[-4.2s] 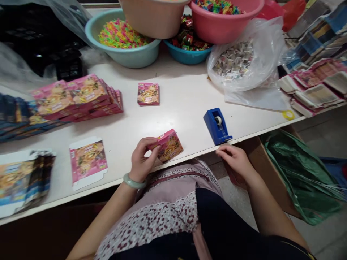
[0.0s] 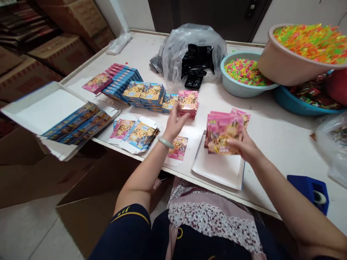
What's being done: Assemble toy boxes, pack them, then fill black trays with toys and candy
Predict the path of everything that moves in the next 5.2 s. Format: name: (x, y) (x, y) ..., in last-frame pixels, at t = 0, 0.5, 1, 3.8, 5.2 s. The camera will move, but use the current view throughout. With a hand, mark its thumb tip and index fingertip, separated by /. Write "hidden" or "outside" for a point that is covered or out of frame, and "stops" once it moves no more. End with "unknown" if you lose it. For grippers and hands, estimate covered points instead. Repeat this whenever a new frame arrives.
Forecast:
stack of pink toy boxes: (224, 133) (213, 163) hidden (213, 178) (213, 178)
stack of pink toy boxes: (188, 103) (188, 103) (188, 103) (199, 109) (205, 102)
left hand: (189, 116)/(182, 105) (192, 152)/(196, 141) (194, 150)/(197, 139) (199, 124)/(190, 98) (204, 134)/(203, 133)
right hand: (223, 139)/(229, 120) (212, 184)/(223, 147) unknown

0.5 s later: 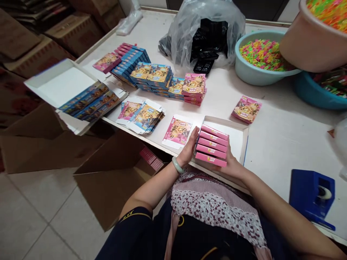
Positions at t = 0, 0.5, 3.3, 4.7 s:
stack of pink toy boxes: (212, 147) hidden (211, 160) (211, 160)
stack of pink toy boxes: (194, 88) (194, 88) (204, 93) (211, 85)
left hand: (192, 134)/(198, 125) (195, 133)/(199, 124) (203, 109)/(196, 82) (206, 118)/(206, 117)

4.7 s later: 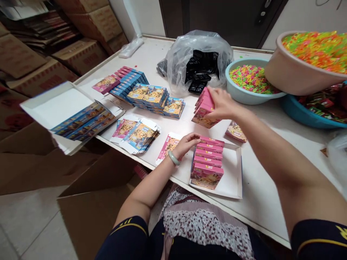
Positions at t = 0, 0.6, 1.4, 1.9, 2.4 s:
stack of pink toy boxes: (205, 108) (213, 145) (209, 149) (210, 148) (212, 151)
left hand: (201, 141)/(202, 139) (199, 167)/(197, 168) (191, 143)/(192, 136) unknown
right hand: (204, 120)/(205, 89) (215, 151)/(204, 124) (227, 147)/(229, 129) (224, 145)/(214, 141) (230, 147)/(231, 130)

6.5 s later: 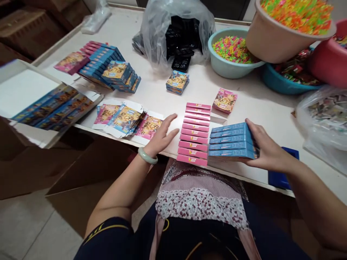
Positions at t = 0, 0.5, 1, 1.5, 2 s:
stack of blue toy boxes: (232, 141) (223, 144) (229, 144) (226, 147) (221, 148)
left hand: (177, 132)/(177, 116) (203, 143)/(205, 126) (202, 165)/(211, 147) (200, 153)/(210, 144) (200, 160)/(211, 141)
right hand: (239, 156)/(247, 118) (226, 157)/(221, 125) (237, 159)/(236, 125) (231, 162)/(228, 127) (211, 164)/(218, 127)

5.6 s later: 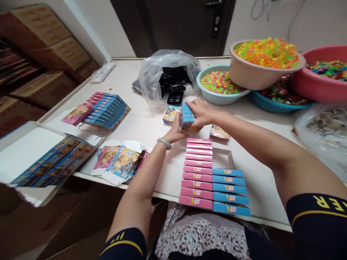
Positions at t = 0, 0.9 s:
stack of blue toy boxes: (187, 116) (235, 151)
left hand: (189, 135)/(178, 111) (227, 212)/(231, 178)
right hand: (193, 126)/(187, 100) (222, 159)/(218, 130)

